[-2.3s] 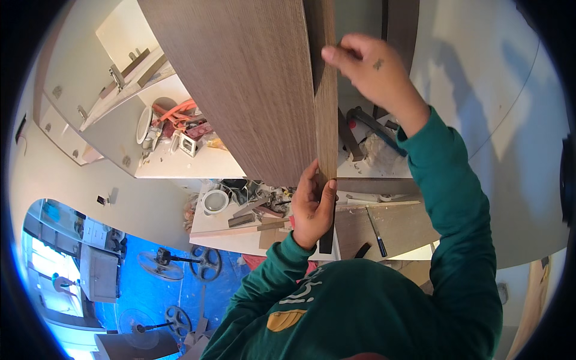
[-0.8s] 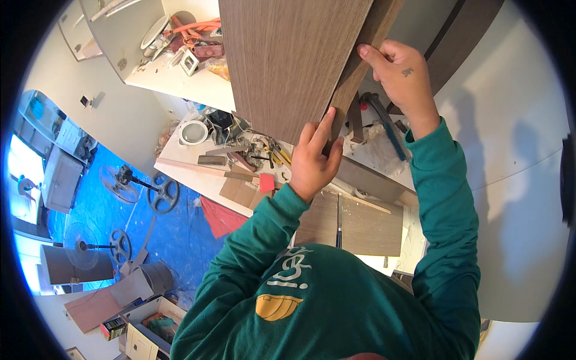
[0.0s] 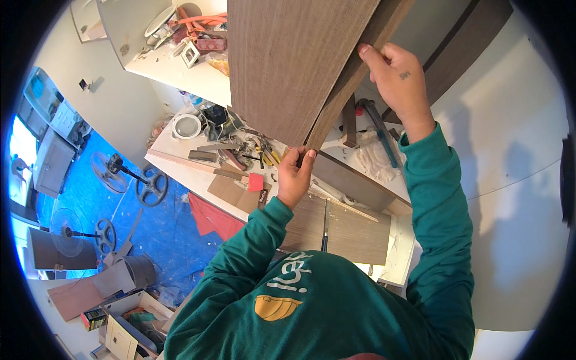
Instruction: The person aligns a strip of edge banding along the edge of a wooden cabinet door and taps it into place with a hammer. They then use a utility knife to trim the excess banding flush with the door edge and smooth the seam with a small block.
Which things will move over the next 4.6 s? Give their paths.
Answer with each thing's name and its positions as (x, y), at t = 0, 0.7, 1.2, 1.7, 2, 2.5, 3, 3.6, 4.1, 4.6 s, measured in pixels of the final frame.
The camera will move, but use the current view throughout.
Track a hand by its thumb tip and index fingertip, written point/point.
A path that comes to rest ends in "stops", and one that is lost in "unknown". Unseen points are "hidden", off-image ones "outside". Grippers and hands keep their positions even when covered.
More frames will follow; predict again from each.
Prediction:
wood-grain edge banding strip: (356, 70) (355, 71) (354, 76) (358, 72) (354, 75) (347, 92) (346, 94) (346, 97) (348, 97) (339, 104)
left hand: (313, 152)/(312, 154) (311, 154)/(310, 155) (311, 156)/(309, 155) (310, 148)/(311, 151) (310, 147)/(308, 154) (302, 157)/(304, 162) (303, 155)/(303, 159) (303, 155)/(304, 157) (302, 155)/(301, 158) (299, 158)/(298, 159)
right hand: (361, 48)/(378, 68) (375, 34)/(382, 45) (374, 26)/(381, 37) (350, 77)/(360, 94) (346, 75)/(359, 94) (347, 75)/(363, 93) (348, 75)/(363, 91) (347, 75)/(364, 91) (332, 119)/(343, 126) (322, 126)/(334, 136)

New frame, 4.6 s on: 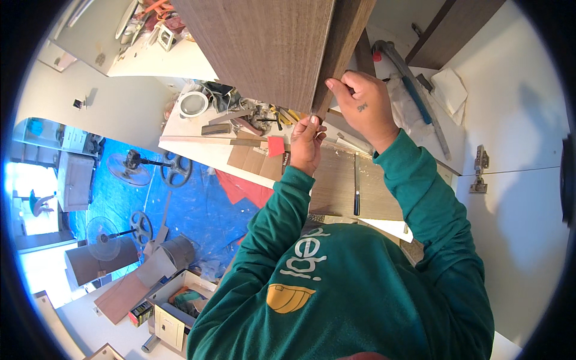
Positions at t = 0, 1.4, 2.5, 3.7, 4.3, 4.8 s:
wood-grain edge banding strip: (349, 49) (346, 47) (341, 20) outside outside outside
left hand: (313, 119)/(313, 120) (311, 112)/(313, 116) (324, 131)/(317, 114) (353, 104)/(316, 74) (357, 96)/(314, 61) (384, 83)/(337, 26)
right hand: (330, 82)/(349, 92) (328, 93)/(344, 99) (326, 89)/(341, 96) (384, 112)/(386, 103) stops

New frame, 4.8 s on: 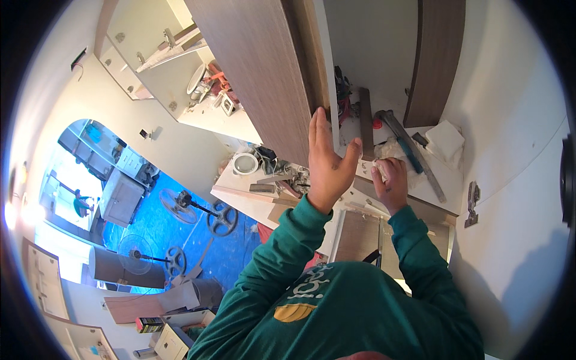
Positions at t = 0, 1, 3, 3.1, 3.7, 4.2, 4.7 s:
laminated plywood block: (366, 123) (366, 123) (352, 158) (347, 152) (340, 122) (322, 89) (319, 83)
left hand: (353, 142)/(318, 110) (357, 126)/(346, 112) (331, 225)/(349, 198) (341, 217)/(345, 195) (336, 192)/(323, 165) (333, 166)/(310, 133) (327, 159)/(307, 130)
right hand: (376, 169)/(379, 163) (379, 165)/(381, 160) (413, 174)/(420, 167) stops

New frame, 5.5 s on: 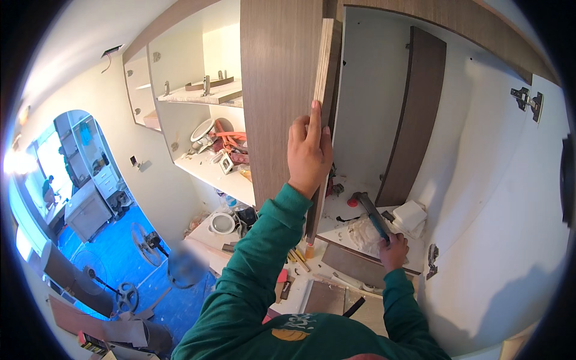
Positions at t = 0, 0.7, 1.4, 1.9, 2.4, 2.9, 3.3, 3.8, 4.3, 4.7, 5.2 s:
laminated plywood block: (326, 90) (327, 65) (337, 55) (340, 53) (339, 52) (340, 52) (339, 54) (349, 54) (344, 53) stops
claw hammer with teal grip: (373, 217) (373, 212) (394, 196) (409, 83) (378, 22) (369, 35) (381, 30) (413, 39) (387, 26) (375, 28) (374, 26)
left hand: (323, 131)/(315, 102) (329, 106)/(323, 65) (339, 106)/(337, 59) (340, 105)/(337, 59) (339, 107)/(335, 60) (339, 109)/(335, 60) (336, 108)/(334, 61) (344, 101)/(347, 59) (341, 102)/(342, 59) unknown
right hand: (383, 242)/(389, 235) (378, 227)/(383, 221) (389, 209)/(391, 204) (403, 103)/(401, 107) (370, 42)/(375, 41) (372, 49)/(379, 52) (379, 44)/(385, 50) (412, 60)/(413, 65) (386, 46)/(391, 53) (376, 43)/(391, 56) (374, 43)/(388, 56)

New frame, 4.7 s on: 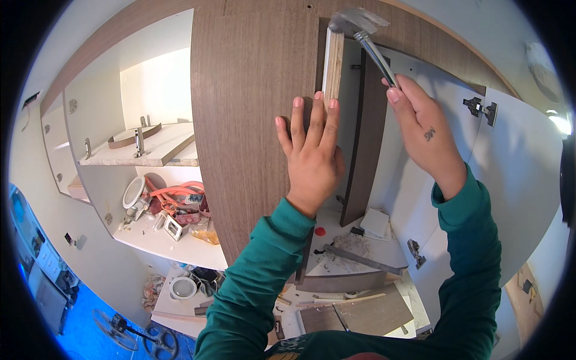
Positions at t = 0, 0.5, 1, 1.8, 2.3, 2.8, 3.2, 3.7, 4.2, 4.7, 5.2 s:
laminated plywood block: (329, 94) (327, 96) (321, 150) (317, 181) (311, 197) (309, 195) (308, 206) (309, 221) (307, 229) (308, 229) (305, 238)
claw hammer with teal grip: (387, 72) (391, 72) (387, 160) (347, 219) (337, 235) (335, 230) (338, 239) (349, 286) (321, 284) (324, 295) (328, 289)
right hand: (392, 90)/(398, 101) (396, 93)/(399, 103) (379, 180)/(380, 173) (353, 231)/(357, 225) (343, 242)/(348, 239) (341, 248)/(347, 244) (343, 249)/(346, 248) (349, 296)/(351, 296) (325, 294)/(331, 291) (325, 300)/(331, 299) (326, 293)/(332, 290)

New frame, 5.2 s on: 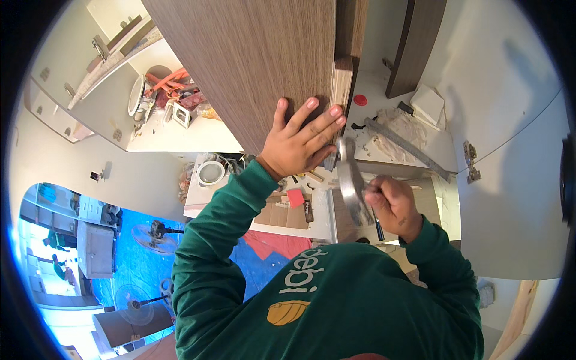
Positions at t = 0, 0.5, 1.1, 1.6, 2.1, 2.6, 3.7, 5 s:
laminated plywood block: (339, 108) (339, 105) (336, 109) (335, 113) (329, 127) (322, 130) (318, 138) (298, 150)
claw hammer with teal grip: (366, 189) (357, 166) (354, 169) (372, 155) (357, 214) (335, 211) (334, 209) (343, 218)
left hand: (330, 149)/(339, 121) (323, 150)/(334, 128) (327, 151)/(337, 124) (327, 151)/(338, 125) (328, 158)/(339, 137) (323, 162)/(334, 143) (319, 167)/(331, 150) (318, 173)/(313, 169)
right hand: (363, 196)/(371, 190) (359, 166)/(368, 163) (356, 173)/(367, 170) (373, 164)/(376, 165) (358, 220)/(365, 218) (338, 215)/(349, 214) (336, 213)/(344, 212) (345, 224)/(350, 224)

